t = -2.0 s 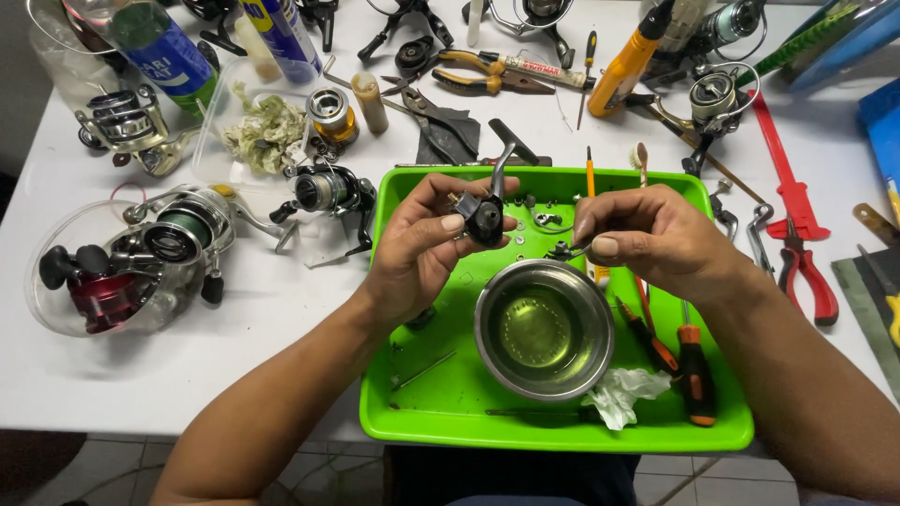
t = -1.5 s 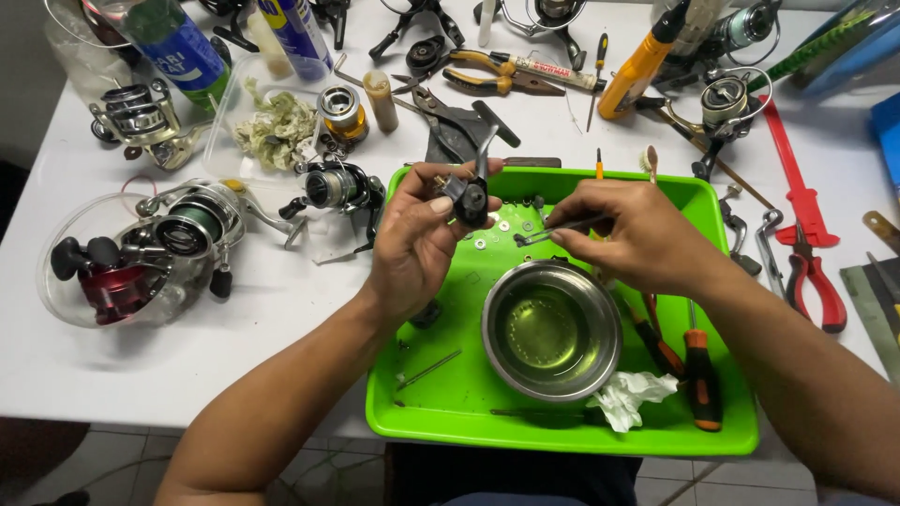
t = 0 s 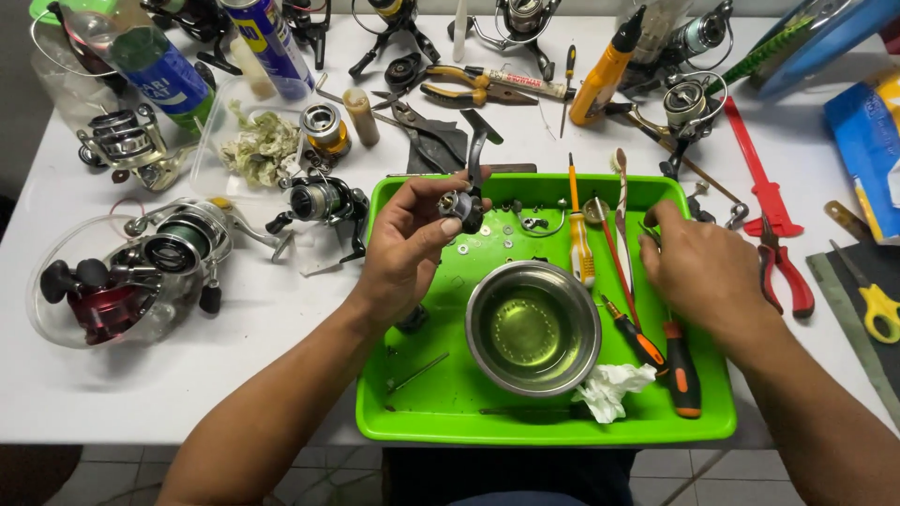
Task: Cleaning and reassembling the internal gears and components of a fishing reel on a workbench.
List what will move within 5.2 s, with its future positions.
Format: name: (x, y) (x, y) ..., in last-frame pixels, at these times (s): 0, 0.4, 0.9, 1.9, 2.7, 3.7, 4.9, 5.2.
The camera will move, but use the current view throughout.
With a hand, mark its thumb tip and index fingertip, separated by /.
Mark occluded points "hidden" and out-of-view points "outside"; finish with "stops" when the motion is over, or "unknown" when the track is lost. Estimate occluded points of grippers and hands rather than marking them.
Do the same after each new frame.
dark fishing reel body: (464, 207) (471, 215) (480, 233) (473, 250) (492, 254) (511, 263) (486, 256) (482, 252)
metal tweezers: (652, 235) (633, 239) stops
crumpled white tissue: (612, 389) (612, 389) (633, 363) (529, 228) (621, 383) stops
left hand: (456, 230)/(459, 191) (452, 232)/(464, 200) (452, 251)/(470, 212) (441, 265)/(465, 227) (465, 264)/(487, 227) (495, 272)/(505, 245) (455, 253)/(491, 234) (451, 251)/(488, 229)
right hand: (643, 242)/(661, 228) (616, 359)/(618, 324) (647, 373)/(642, 352) (536, 239)/(537, 222) (617, 378)/(612, 331) (530, 276)/(529, 274) (551, 264)/(535, 268) (549, 265)/(530, 263)

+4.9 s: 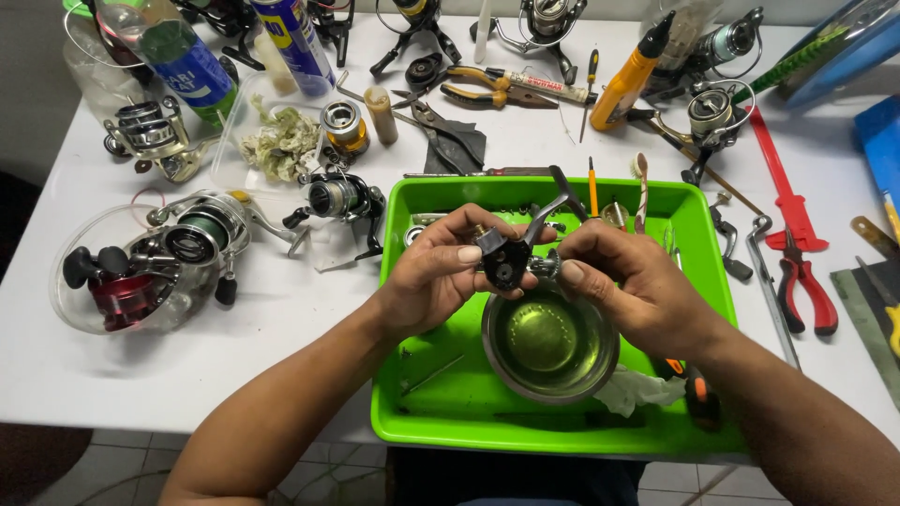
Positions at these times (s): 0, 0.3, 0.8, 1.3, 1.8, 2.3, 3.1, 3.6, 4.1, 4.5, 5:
dark fishing reel body: (505, 257) (500, 253) (485, 231) (473, 219) (474, 221) (476, 226) (500, 249) (513, 266) (509, 268) stops
small metal gear: (543, 267) (547, 267) (555, 226) (512, 239) (504, 253) hidden hidden hidden (512, 283) stops
round steel bowl: (550, 337) (550, 337) (550, 337) (550, 337) (550, 337) (547, 333) (537, 358) stops
left hand: (474, 254)/(511, 235) (470, 251)/(507, 230) (455, 234)/(485, 206) (445, 219)/(470, 191) (446, 220)/(471, 191) (446, 223)/(475, 197) (472, 246)/(499, 225) (494, 269)/(520, 241) (486, 263)/(517, 220) (487, 264)/(520, 219) (487, 263)/(521, 212)
right hand: (570, 268)/(553, 272) (568, 269)/(549, 266) (578, 233)/(565, 230) (528, 237)/(520, 235) (507, 246)/(500, 249) (559, 260)/(547, 258) (573, 296)/(579, 279) (534, 297)/(531, 277) stops

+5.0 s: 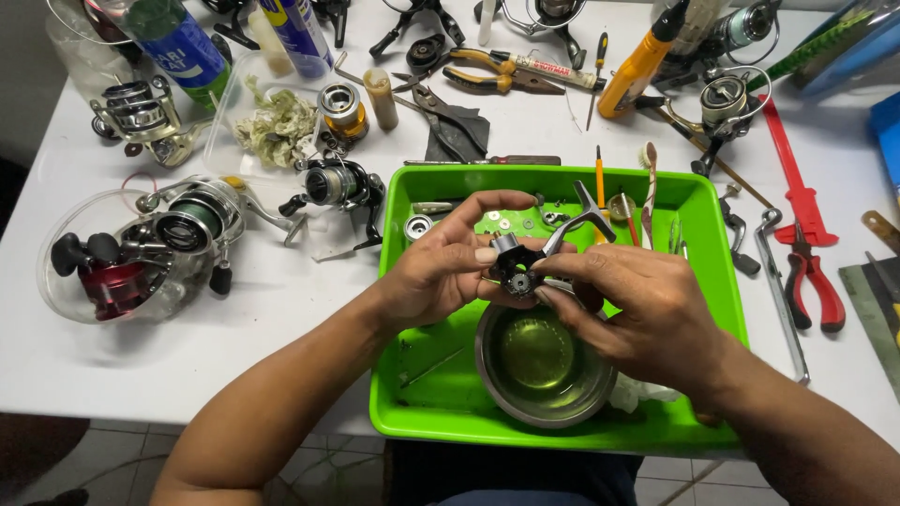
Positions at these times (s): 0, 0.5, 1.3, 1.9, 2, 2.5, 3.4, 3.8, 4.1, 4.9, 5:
small metal gear: (520, 282) hidden hidden (569, 330) (563, 317) (558, 280) (560, 272) (557, 269) (534, 290) hidden hidden
left hand: (495, 257)/(530, 204) (500, 276)/(534, 208) (501, 278)/(533, 208) (496, 276)/(532, 206) (497, 279)/(532, 208) (497, 275)/(534, 207) (500, 272)/(536, 213) (493, 266)/(533, 207) (501, 272)/(534, 207) (511, 281)/(538, 218) (513, 283)/(540, 218)
right hand: (540, 293)/(540, 269) (539, 302)/(534, 277) (548, 298)/(544, 289) (587, 342)/(590, 347) (572, 329)/(578, 324) (571, 284)/(581, 275) (573, 277)/(578, 268) (570, 273)/(577, 271) (548, 297)/(552, 292) (541, 297)/(546, 278) (540, 298)/(547, 282)

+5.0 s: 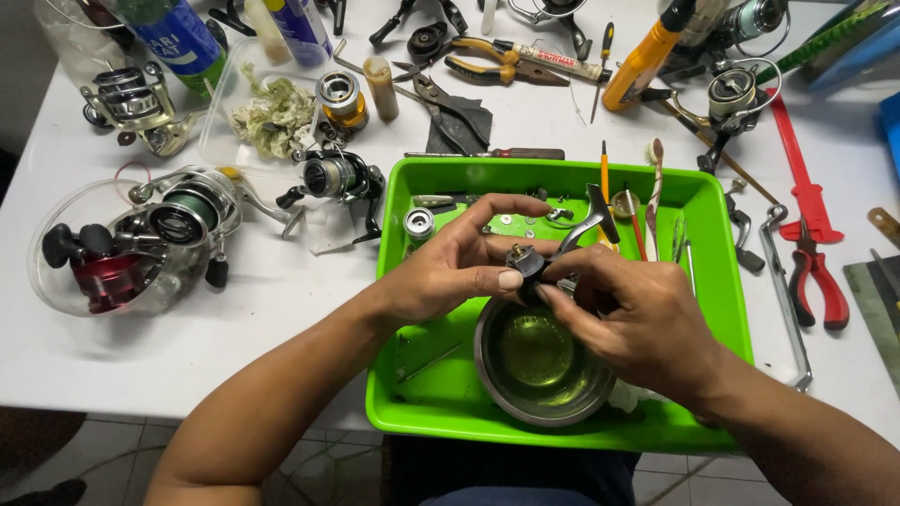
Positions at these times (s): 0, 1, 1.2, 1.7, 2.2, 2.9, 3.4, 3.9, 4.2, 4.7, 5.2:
dark fishing reel body: (532, 270) (529, 265) (529, 263) (529, 262) (529, 261) (529, 265) (529, 265) (528, 264) (527, 262) (517, 256) (516, 257)
small metal gear: hidden (529, 281) (529, 278) (527, 279) hidden hidden (525, 283) (522, 279) (520, 276) (516, 272) (512, 270)
left hand: (515, 281)/(543, 213) (505, 270)/(539, 201) (506, 269)/(539, 201) (505, 267)/(537, 201) (507, 266)/(538, 202) (505, 263)/(540, 204) (506, 267)/(538, 202) (507, 268)/(539, 201) (506, 269)/(537, 201) (493, 256)/(528, 194) (489, 259)/(528, 191)
right hand: (542, 295)/(549, 279) (545, 299)/(536, 280) (543, 299)/(536, 284) (542, 307)/(534, 290) (542, 304)/(527, 279) (553, 299)/(529, 286) (550, 307)/(537, 285) (549, 303)/(536, 283) (547, 314)/(541, 286) (635, 393)/(637, 353) (644, 398)/(634, 380)

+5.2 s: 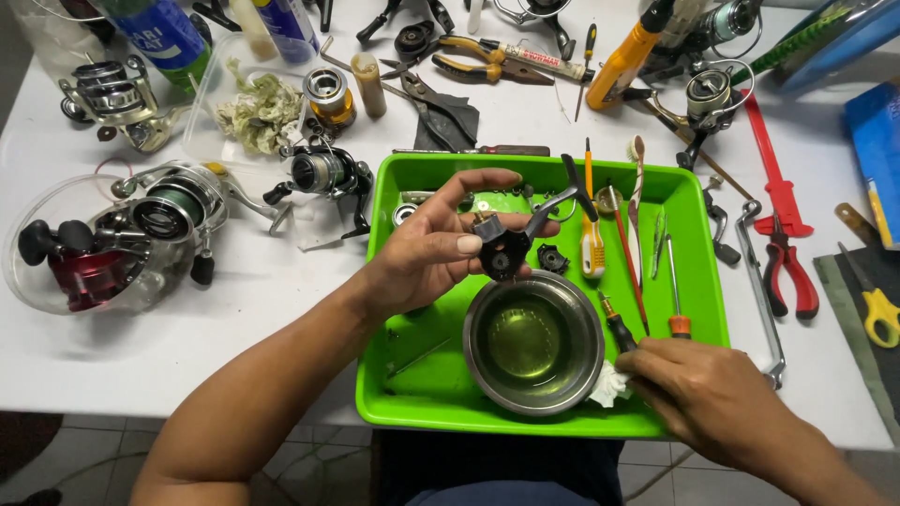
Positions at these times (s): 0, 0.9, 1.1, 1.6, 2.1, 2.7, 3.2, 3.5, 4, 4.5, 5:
dark fishing reel body: (503, 249) (505, 252) (522, 256) (523, 253) (518, 249) (491, 244) (493, 252) (495, 247) stops
crumpled white tissue: (610, 385) (636, 379) stops
left hand: (478, 250)/(514, 186) (487, 235)/(496, 224) (498, 241)/(508, 235) (503, 246)/(518, 228) (504, 243)/(523, 220) (500, 232)/(508, 209) (516, 253)/(518, 233) (519, 267)/(520, 228) stops
right hand: (628, 388)/(618, 371) (565, 200)/(559, 184) (577, 192)/(574, 176) (601, 199)/(601, 173) (594, 193)/(588, 169) (545, 252)/(532, 217) (536, 260)/(526, 250) (537, 259)/(528, 250) (538, 257)/(531, 245) stops

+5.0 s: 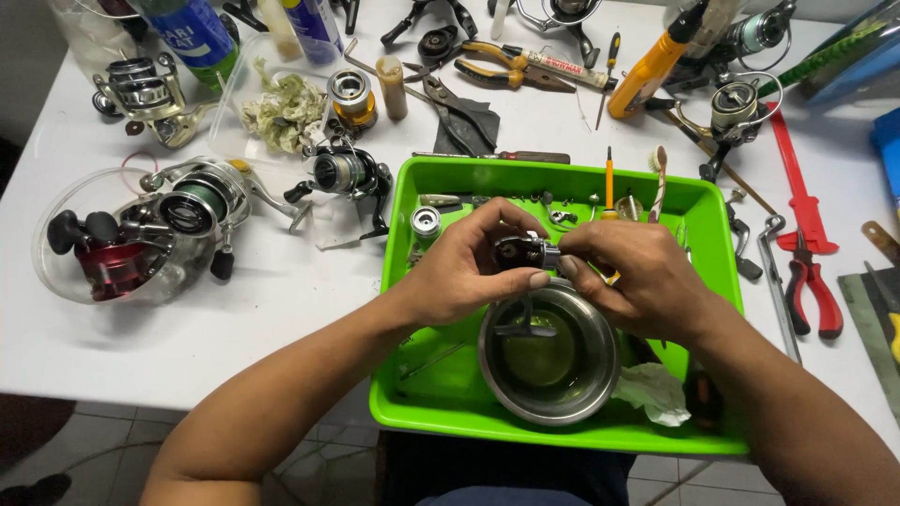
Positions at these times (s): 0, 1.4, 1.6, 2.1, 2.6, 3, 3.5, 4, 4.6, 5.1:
right hand: (563, 260)/(548, 244) (573, 258)/(569, 286) (573, 261)/(565, 271) (565, 265)/(554, 260) (566, 263)/(555, 258) (566, 266)/(553, 253) (556, 284)/(551, 265) (556, 292)/(551, 265) (551, 297)/(549, 265) (546, 299)/(550, 265)

